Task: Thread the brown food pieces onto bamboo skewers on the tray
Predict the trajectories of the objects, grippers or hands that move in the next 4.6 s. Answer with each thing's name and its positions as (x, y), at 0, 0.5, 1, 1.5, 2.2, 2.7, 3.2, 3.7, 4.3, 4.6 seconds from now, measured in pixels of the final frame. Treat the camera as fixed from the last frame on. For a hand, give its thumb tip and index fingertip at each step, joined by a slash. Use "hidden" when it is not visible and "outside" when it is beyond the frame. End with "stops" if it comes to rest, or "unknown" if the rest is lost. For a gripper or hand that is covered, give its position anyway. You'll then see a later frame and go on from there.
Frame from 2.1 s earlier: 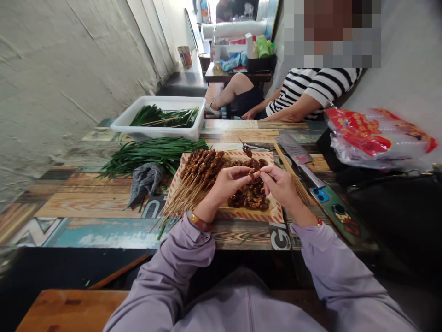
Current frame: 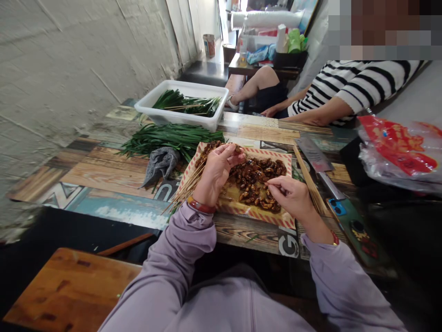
bamboo skewer loaded with brown food: (251, 169) (252, 169) (251, 169) (251, 168) (251, 170) (256, 164) (262, 160) (257, 161) (259, 161) (255, 162)
left hand: (238, 144)/(235, 148) (238, 145)/(236, 148) (239, 145)/(236, 148) (240, 146)/(237, 150) (245, 150)/(240, 151) (244, 146)/(244, 147) (264, 165)/(263, 165) (262, 162)/(259, 163) (264, 165)/(262, 163) (249, 150)/(248, 153)

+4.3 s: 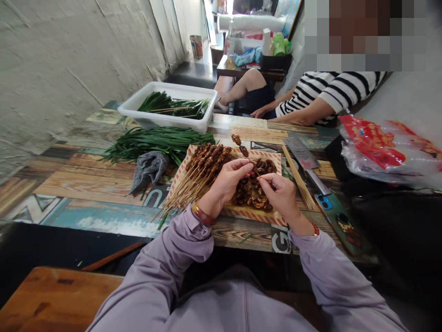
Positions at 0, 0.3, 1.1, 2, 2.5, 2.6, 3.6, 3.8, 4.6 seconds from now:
bamboo skewer loaded with brown food: (249, 162) (245, 163) (246, 165) (241, 169) (243, 169) (243, 169) (243, 168) (243, 167) (247, 166)
left hand: (255, 166)/(253, 164) (239, 152)/(239, 154) (243, 156)/(241, 158) (229, 147)/(230, 147) (232, 150)/(231, 150) (232, 150)/(230, 152) (232, 151)/(232, 150) (232, 151)/(233, 151) (232, 147)/(235, 152)

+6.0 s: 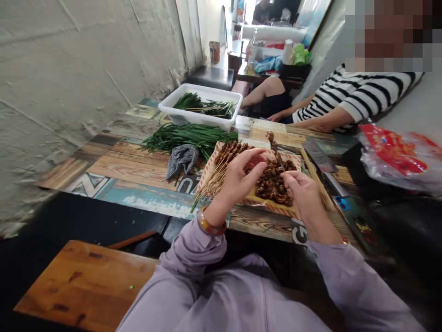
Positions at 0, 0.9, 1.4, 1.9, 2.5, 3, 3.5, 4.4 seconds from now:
bundle of bare bamboo skewers: (316, 178) (316, 178) (316, 178) (316, 178) (316, 178) (315, 171) (340, 172) (310, 178)
left hand: (264, 164)/(266, 153) (213, 189)/(213, 174) (218, 200)/(216, 178) (254, 208)/(252, 191) (266, 196)/(263, 183) (279, 191)/(276, 181) (278, 191)/(273, 181) (273, 209)/(272, 186)

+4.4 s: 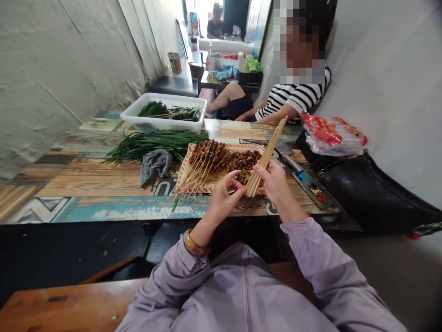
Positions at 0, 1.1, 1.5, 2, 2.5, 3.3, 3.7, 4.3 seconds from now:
bundle of bare bamboo skewers: (267, 157) (280, 152) (279, 162) (282, 165) stops
single thin bamboo skewer: hidden (232, 173) (240, 171) (245, 183) (287, 150) (254, 150) (252, 150) (269, 149)
left hand: (244, 188)/(241, 170) (225, 196)/(220, 177) (231, 194)/(227, 176) (233, 189)/(239, 171) (233, 163)/(236, 147) (231, 158)/(238, 148) (230, 157)/(236, 147) (235, 156)/(241, 146)
right hand: (255, 164)/(259, 162) (278, 160)/(278, 156) (283, 168)/(280, 163) (252, 181)/(245, 179) (270, 148)/(262, 147) (255, 150)/(251, 152) (254, 155)/(249, 158) (274, 148)/(267, 150)

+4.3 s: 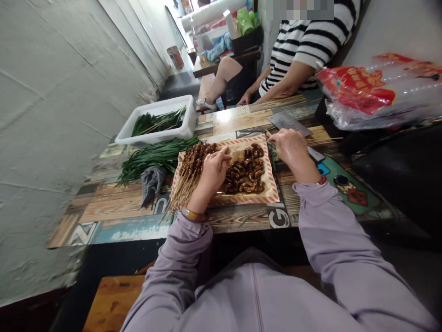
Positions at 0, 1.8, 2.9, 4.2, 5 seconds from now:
single thin bamboo skewer: (271, 140) (264, 140) (259, 140) (246, 149) (246, 149)
brown marinated food piece: hidden hidden (235, 156) (221, 148) (221, 149)
right hand: (276, 138)/(269, 142) (267, 141)/(259, 141) (260, 142)/(254, 143) (252, 151)/(245, 151) (252, 152)/(245, 151)

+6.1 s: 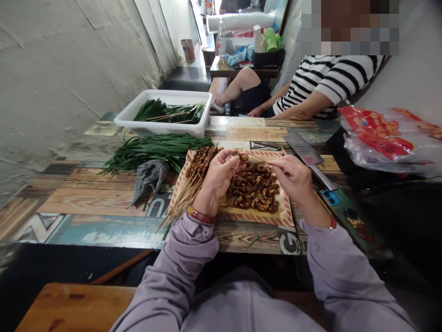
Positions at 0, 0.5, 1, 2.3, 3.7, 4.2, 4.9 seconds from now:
single thin bamboo skewer: (267, 162) (266, 163) (265, 163) (256, 167) stops
left hand: (242, 157)/(234, 154) (245, 156)/(244, 151) (243, 157)/(238, 155) (235, 150)/(232, 155) (240, 152)/(232, 154) (242, 155)/(234, 154) (247, 158)/(238, 154)
right hand: (275, 166)/(267, 164) (272, 169)/(263, 165) (273, 168)/(264, 166) (268, 178)/(257, 170) (269, 178)/(257, 170) (268, 177)/(257, 171) (265, 178)/(254, 169)

